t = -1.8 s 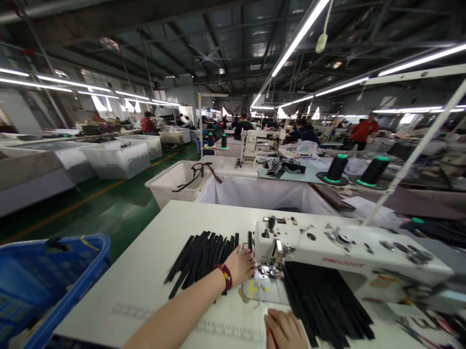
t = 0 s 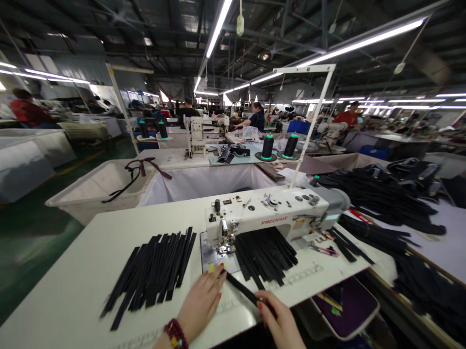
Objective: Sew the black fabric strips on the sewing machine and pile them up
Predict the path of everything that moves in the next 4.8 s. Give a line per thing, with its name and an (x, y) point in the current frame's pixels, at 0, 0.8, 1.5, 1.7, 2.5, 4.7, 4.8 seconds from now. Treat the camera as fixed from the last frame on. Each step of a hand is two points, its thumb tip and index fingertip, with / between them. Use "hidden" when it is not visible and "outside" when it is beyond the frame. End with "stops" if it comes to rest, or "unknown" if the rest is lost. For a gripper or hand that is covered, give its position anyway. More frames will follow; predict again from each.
black fabric strip: (242, 288) (221, 274) (221, 272) (222, 276) (219, 260) hidden hidden
left hand: (215, 292)/(226, 275) (211, 276)/(218, 264) (213, 275)/(220, 263) (214, 282)/(222, 269) (212, 269)/(218, 257) unknown
right hand: (262, 299)/(254, 293) (230, 293)/(221, 283) (230, 303)/(221, 288) (232, 313)/(224, 299) (225, 280)/(218, 270) (234, 298)/(227, 293) (234, 299)/(226, 292)

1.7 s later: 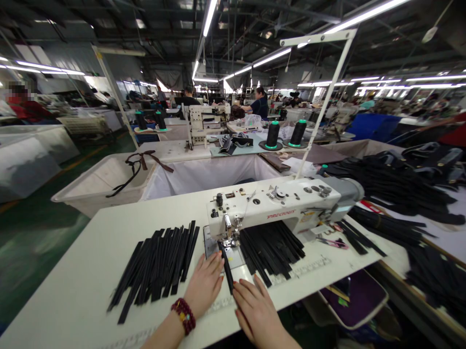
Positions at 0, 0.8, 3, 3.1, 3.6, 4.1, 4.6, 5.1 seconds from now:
black fabric strip: (227, 269) (223, 253) hidden hidden (229, 282) (226, 272) (226, 269) (228, 275)
left hand: (219, 275)/(226, 262) (217, 262)/(223, 250) unknown
right hand: (238, 307)/(229, 293) (231, 274)/(223, 264) (240, 292)/(232, 287) (240, 293)/(232, 286) (233, 306)/(222, 303) (238, 301)/(223, 291) (239, 303)/(222, 289) (240, 309)/(229, 298)

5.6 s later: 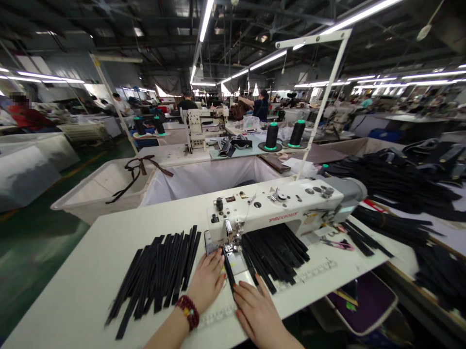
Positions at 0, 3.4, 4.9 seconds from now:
black fabric strip: (230, 275) (200, 252) (200, 252)
black fabric strip: hidden (232, 298) (230, 278)
left hand: (222, 273)/(226, 259) (218, 292)/(227, 276) (222, 278)/(227, 263)
right hand: (238, 308)/(231, 297) (253, 328)/(243, 330) (240, 321)/(234, 312)

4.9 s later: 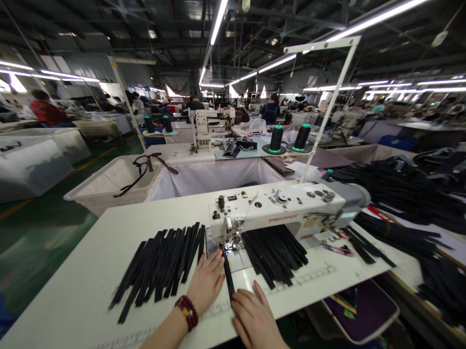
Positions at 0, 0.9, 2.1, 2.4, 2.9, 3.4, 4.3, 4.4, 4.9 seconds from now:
black fabric strip: (228, 274) (224, 255) (209, 240) (211, 287) (228, 279) (227, 272) (227, 270) (227, 267) (224, 256)
left hand: (220, 274)/(226, 260) (219, 263)/(223, 250) (196, 235)/(202, 235) (215, 297)/(224, 276) (217, 278)/(225, 267) (219, 269)/(225, 257) (221, 272)/(226, 259) (219, 269)/(225, 256) (219, 264)/(224, 251)
right hand: (235, 316)/(229, 306) (228, 272)/(222, 267) (235, 302)/(229, 294) (220, 321)/(208, 320) (236, 305)/(228, 301) (240, 296)/(225, 287) (238, 299)/(228, 291) (235, 294)/(227, 286) (230, 271)/(224, 268)

